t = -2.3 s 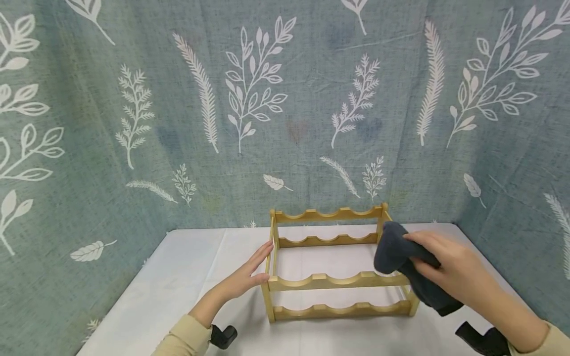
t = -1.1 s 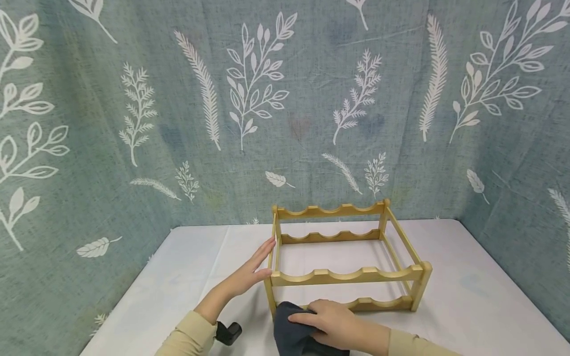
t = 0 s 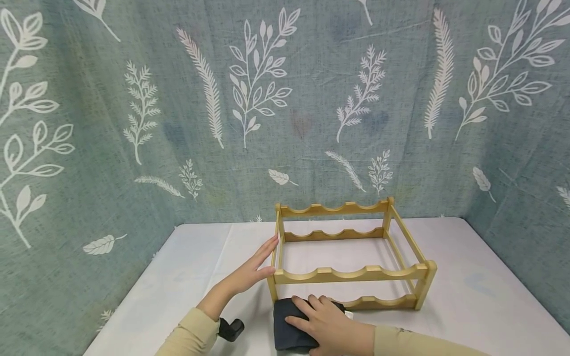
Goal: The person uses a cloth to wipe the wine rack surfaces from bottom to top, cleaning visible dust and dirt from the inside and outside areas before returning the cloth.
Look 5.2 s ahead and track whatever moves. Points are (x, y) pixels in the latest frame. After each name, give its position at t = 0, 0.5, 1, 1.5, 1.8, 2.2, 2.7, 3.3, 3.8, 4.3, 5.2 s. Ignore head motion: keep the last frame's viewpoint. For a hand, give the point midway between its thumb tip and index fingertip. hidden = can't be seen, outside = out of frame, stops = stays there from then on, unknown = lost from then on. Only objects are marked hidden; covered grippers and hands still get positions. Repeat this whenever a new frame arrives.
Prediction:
dark gray cloth: (296, 325) (315, 321) (337, 319) (375, 320) (404, 317) (405, 319) (342, 321) (353, 322) (412, 323) (435, 312) (436, 323)
right hand: (285, 335) (307, 329) (331, 327) (369, 331) (395, 331) (398, 321) (335, 317) (346, 321) (410, 323) (432, 309) (432, 316)

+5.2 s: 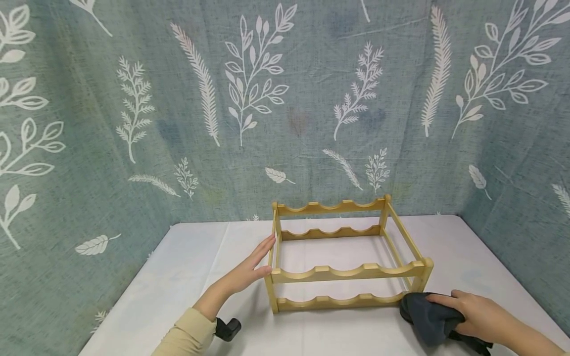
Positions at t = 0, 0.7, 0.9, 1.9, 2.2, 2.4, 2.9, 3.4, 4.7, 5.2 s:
dark gray cloth: (433, 320) (439, 306) (434, 318) (425, 320) (371, 309) (322, 302) (294, 291) (288, 314) (377, 296) (422, 295)
right hand: (428, 313) (433, 300) (426, 311) (411, 309) (358, 301) (316, 295) (293, 287) (285, 312) (370, 287) (415, 285)

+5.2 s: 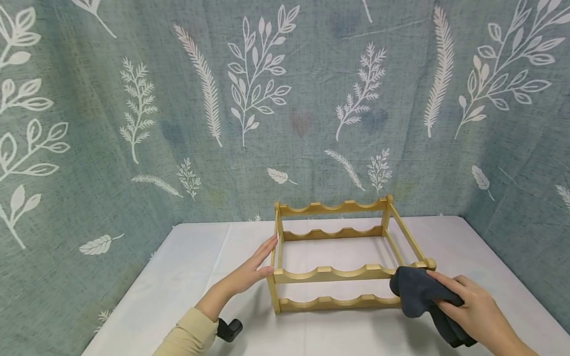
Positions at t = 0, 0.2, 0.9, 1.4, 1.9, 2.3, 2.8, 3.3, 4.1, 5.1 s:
dark gray cloth: (425, 296) (404, 300) (362, 295) (421, 290) (410, 304) (362, 310) (290, 320) (282, 316) (276, 310) (307, 318)
right hand: (418, 286) (397, 288) (357, 286) (417, 280) (402, 287) (355, 290) (279, 299) (271, 299) (267, 292) (293, 297)

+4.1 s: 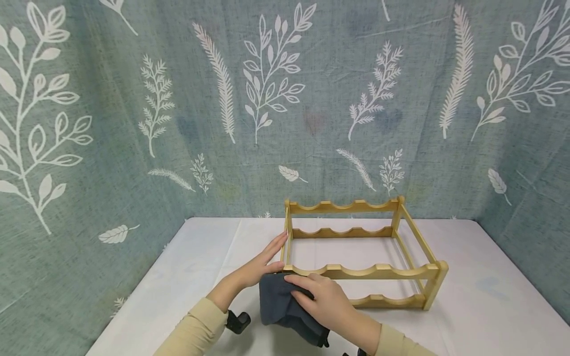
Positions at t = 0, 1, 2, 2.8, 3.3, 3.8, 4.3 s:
dark gray cloth: (286, 305) (316, 314) (444, 300) (344, 222) (334, 240) (323, 251) (312, 258)
wooden wine rack: (357, 255) (357, 255) (357, 255) (357, 255) (357, 256) (363, 271) (362, 276)
right hand: (277, 286) (303, 292) (437, 280) (332, 214) (318, 230) (306, 240) (298, 253)

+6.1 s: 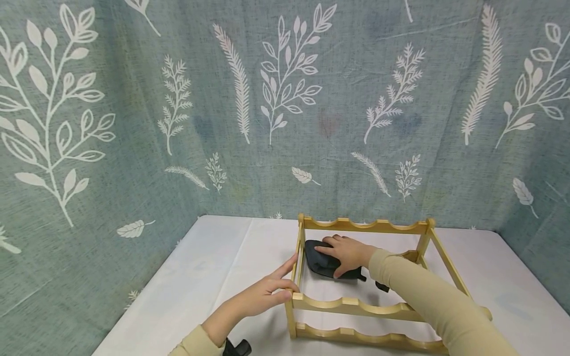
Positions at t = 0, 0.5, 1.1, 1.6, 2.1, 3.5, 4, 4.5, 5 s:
dark gray cloth: (326, 260) (330, 259) (358, 262) (391, 266) (406, 268) (384, 267) (381, 264) (378, 262) (318, 238)
right hand: (312, 262) (318, 260) (349, 259) (383, 261) (394, 262) (374, 261) unknown

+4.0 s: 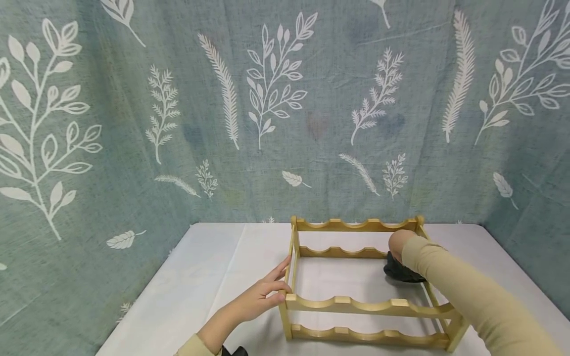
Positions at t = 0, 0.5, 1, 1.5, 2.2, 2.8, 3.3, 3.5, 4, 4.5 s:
dark gray cloth: (371, 262) (368, 259) (309, 239) (337, 238) (415, 242) (386, 242) (329, 244) (324, 243) (370, 237) (420, 235)

